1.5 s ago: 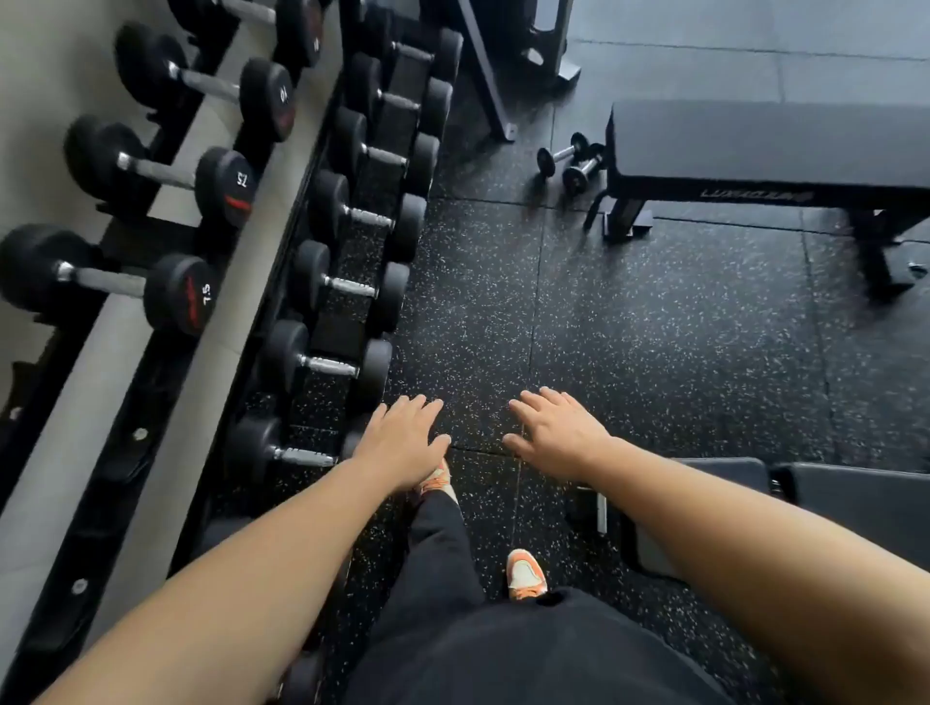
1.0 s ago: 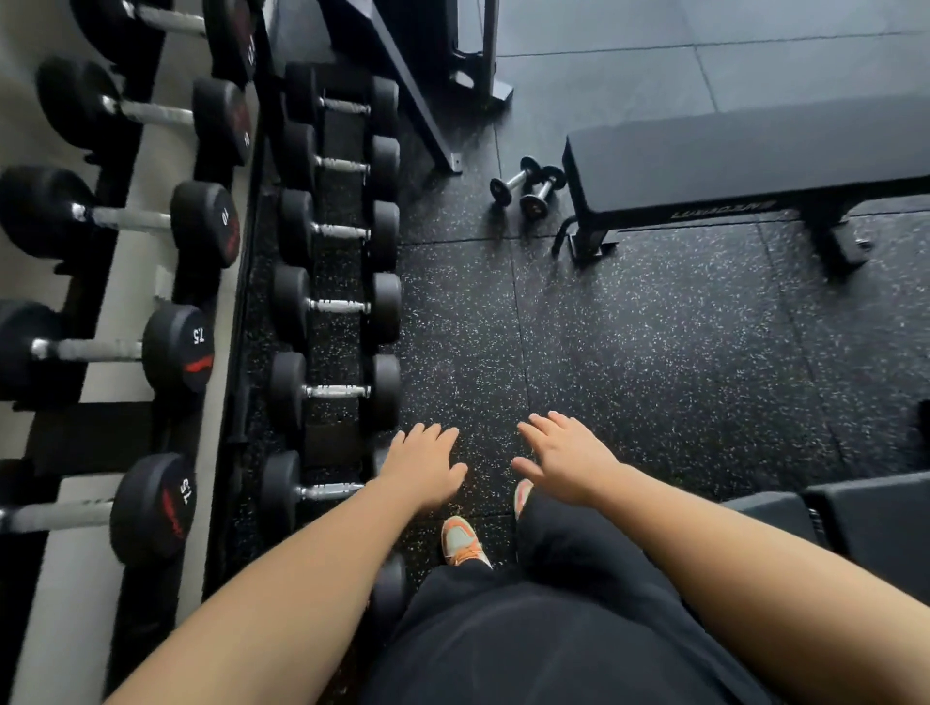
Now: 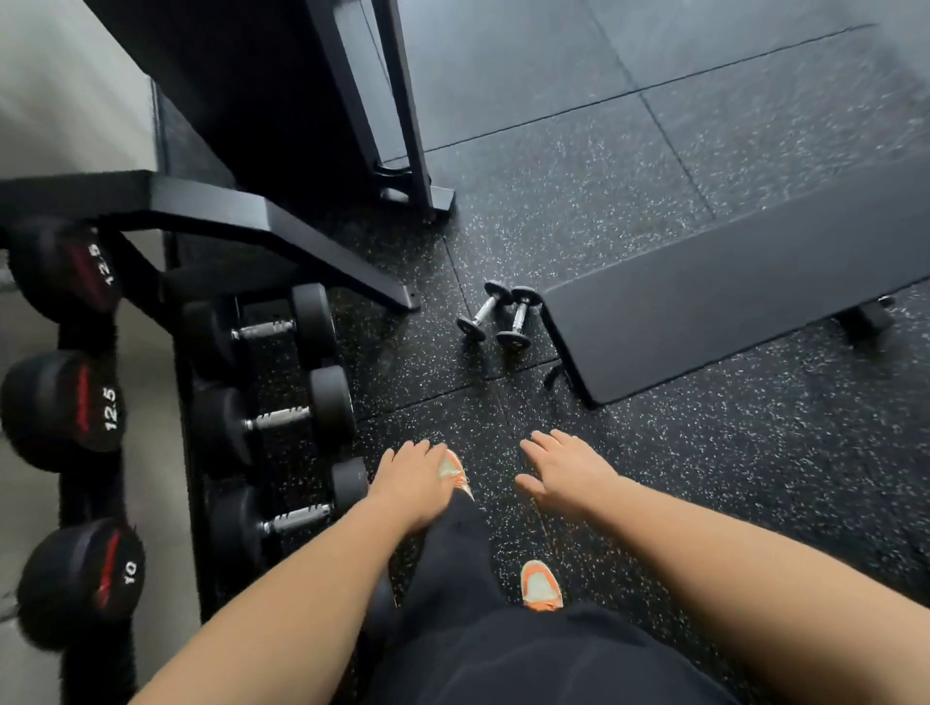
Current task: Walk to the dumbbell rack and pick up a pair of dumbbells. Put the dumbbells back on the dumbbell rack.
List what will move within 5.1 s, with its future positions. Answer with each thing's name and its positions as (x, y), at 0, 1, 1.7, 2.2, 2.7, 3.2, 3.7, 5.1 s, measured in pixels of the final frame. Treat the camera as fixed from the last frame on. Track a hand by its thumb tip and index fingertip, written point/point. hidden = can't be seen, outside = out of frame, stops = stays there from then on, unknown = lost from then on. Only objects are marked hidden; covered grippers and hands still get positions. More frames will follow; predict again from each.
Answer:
small black 2.5 dumbbell with chrome handle: (484, 311) (484, 311) (487, 312) (484, 312) (478, 260) (491, 199) (600, 263) outside
small black 2.5 dumbbell with chrome handle: (519, 317) (519, 317) (520, 315) (517, 317) (522, 279) (541, 235) (637, 366) outside
left hand: (449, 474)/(441, 444) (475, 264)/(476, 257) (494, 305)/(487, 300) (492, 303)/(485, 306) (490, 251)/(483, 253) (507, 192)/(499, 192) (625, 267)/(621, 264) outside
right hand: (518, 473)/(525, 438) (495, 268)/(508, 268) (506, 314)/(528, 316) (514, 309)/(519, 314) (519, 269)/(524, 274) (544, 219)/(549, 231) (660, 343)/(661, 368) outside

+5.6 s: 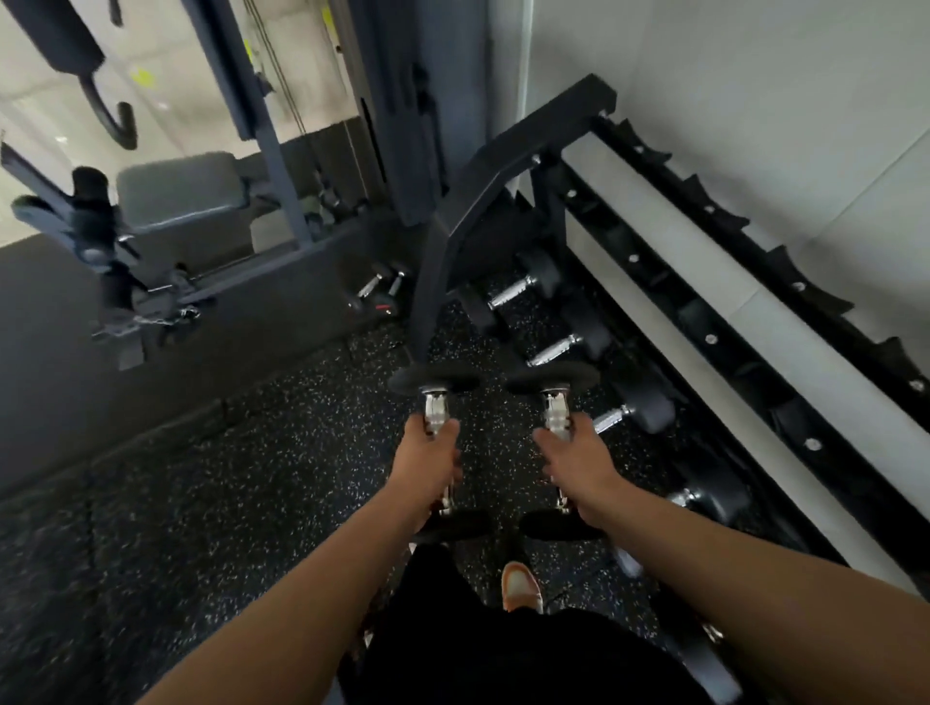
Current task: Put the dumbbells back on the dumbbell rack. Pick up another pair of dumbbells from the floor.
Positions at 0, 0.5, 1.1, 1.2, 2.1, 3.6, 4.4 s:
small black 2.5 dumbbell with chrome handle: (437, 451) (453, 292) (548, 196) (570, 184) (608, 155) (601, 167) (601, 167)
small black 2.5 dumbbell with chrome handle: (559, 451) (541, 313) (629, 237) (647, 224) (684, 224) stops
left hand: (451, 419)/(446, 424) (469, 270)/(465, 273) (571, 174)/(567, 180) (592, 165)/(587, 170) (630, 143)/(627, 144) (565, 123)/(557, 118) (289, 179)/(286, 179)
right hand: (537, 427)/(550, 421) (536, 289)/(548, 293) (631, 216)/(642, 228) (648, 208)/(658, 213) (687, 206)/(698, 221) (586, 139)/(617, 141) (331, 173)/(355, 168)

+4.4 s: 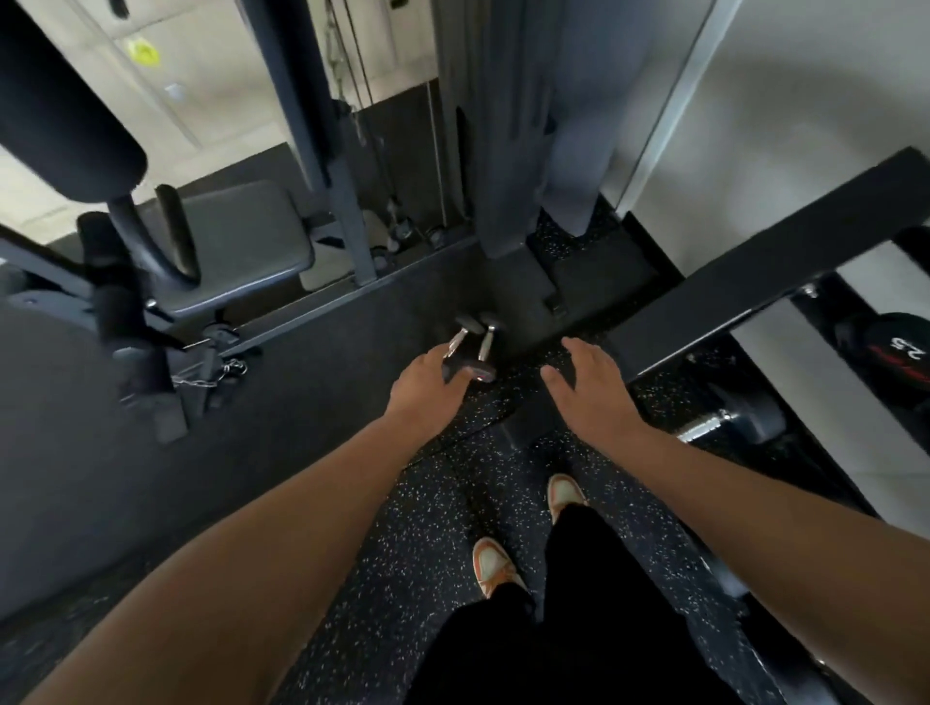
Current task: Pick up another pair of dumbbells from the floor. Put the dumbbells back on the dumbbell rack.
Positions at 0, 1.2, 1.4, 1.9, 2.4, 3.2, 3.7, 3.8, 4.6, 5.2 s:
thicker black dumbbell with chrome handle: (456, 342) (456, 342) (456, 342) (454, 349) (443, 338) (447, 279) (473, 300) (490, 321) (908, 637) outside
thicker black dumbbell with chrome handle: (485, 346) (485, 346) (485, 346) (486, 347) (491, 344) (515, 296) (567, 370) (586, 409) outside outside
left hand: (468, 367)/(447, 345) (460, 331)/(456, 320) (463, 337)/(460, 328) (467, 338)/(462, 336) (458, 324)/(451, 326) (468, 257)/(462, 260) (508, 276)/(502, 281) (531, 301)/(526, 303) outside outside
right hand: (546, 369)/(567, 341) (467, 337)/(474, 328) (471, 347)/(483, 336) (481, 342)/(489, 341) (485, 338)/(494, 335) (502, 280)/(518, 281) (559, 344)/(582, 345) (581, 376)/(608, 379) outside outside

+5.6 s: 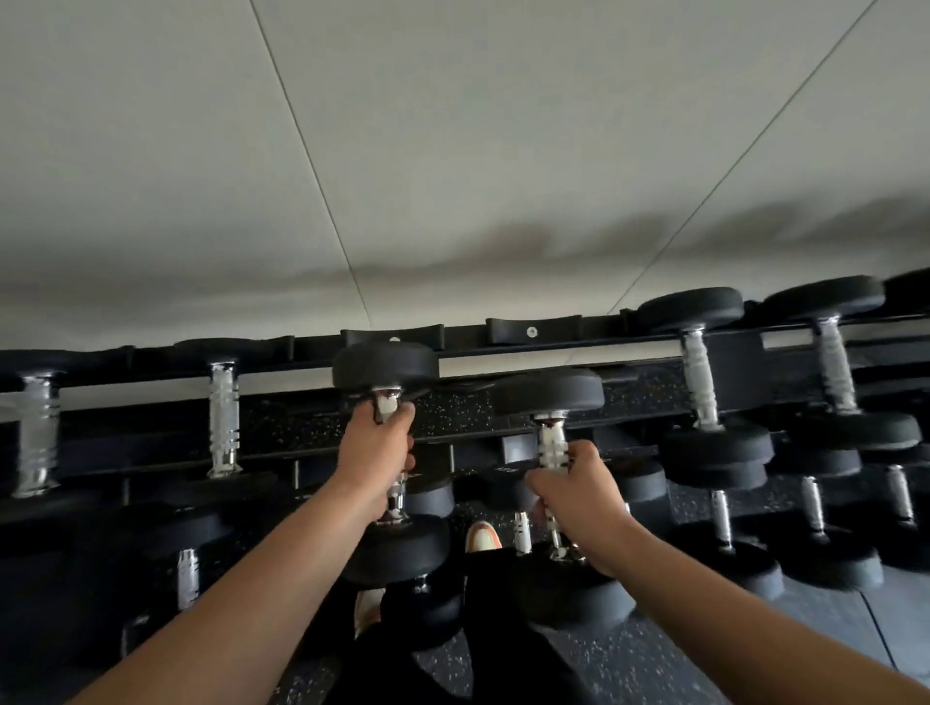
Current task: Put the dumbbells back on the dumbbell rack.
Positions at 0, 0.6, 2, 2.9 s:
thicker black dumbbell with chrome handle: (391, 462) (398, 401) (394, 397) (350, 474)
thicker black dumbbell with chrome handle: (558, 493) (567, 441) (547, 390) (536, 477)
left hand: (409, 403)/(406, 406) (411, 352)/(409, 354) (425, 369)/(376, 361) (296, 404)/(286, 356)
right hand: (535, 482)/(550, 459) (546, 427)/(555, 407) (519, 374)/(554, 361) (378, 409)/(439, 344)

